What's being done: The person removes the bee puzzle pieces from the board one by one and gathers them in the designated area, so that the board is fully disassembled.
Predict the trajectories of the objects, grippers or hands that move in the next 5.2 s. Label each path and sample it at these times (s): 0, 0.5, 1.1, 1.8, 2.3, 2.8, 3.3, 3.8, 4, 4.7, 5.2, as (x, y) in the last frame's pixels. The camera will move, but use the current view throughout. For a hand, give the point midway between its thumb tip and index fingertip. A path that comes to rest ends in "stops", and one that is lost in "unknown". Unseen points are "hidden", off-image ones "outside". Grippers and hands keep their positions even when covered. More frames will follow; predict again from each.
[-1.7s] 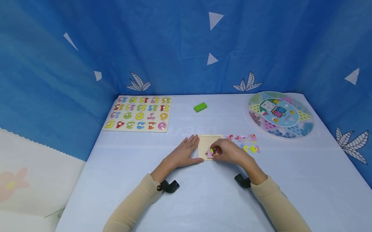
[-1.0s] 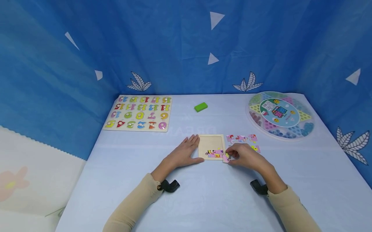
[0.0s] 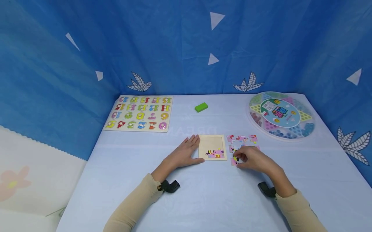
right hand: (236, 164) (236, 164) (236, 164) (230, 159) (220, 155) (212, 155) stops

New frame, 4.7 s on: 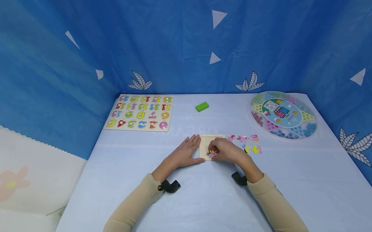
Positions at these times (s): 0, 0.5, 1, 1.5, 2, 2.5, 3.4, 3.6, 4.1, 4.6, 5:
pink edge puzzle piece with bee stripes: (212, 153) (212, 153) (212, 154) (212, 154) (212, 154) (213, 154) (223, 155) (228, 155) (235, 156) (245, 157) (248, 160)
right hand: (211, 157) (211, 157) (212, 156) (213, 157) (213, 157) (213, 157) (223, 158) (228, 158) (235, 159) (245, 161) (249, 163)

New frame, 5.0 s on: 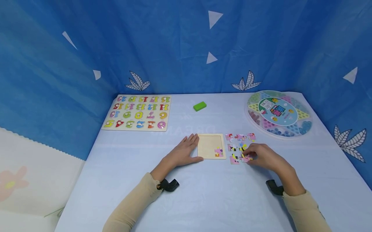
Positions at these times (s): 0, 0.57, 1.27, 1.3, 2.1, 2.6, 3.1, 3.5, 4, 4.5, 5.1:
right hand: (246, 161) (246, 162) (246, 162) (246, 162) (238, 157) (227, 155) (218, 154) stops

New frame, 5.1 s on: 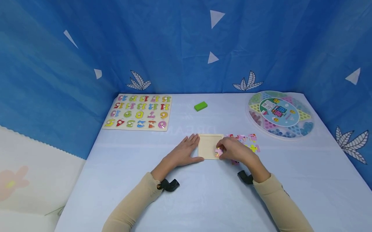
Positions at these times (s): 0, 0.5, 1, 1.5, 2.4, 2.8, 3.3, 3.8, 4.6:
pink corner puzzle piece with purple and orange spots: (219, 152) (219, 152) (219, 152) (219, 152) (222, 151) (228, 152) (234, 154) (243, 154) (256, 157)
right hand: (218, 154) (218, 155) (218, 154) (218, 155) (221, 154) (227, 154) (232, 156) (241, 156) (255, 161)

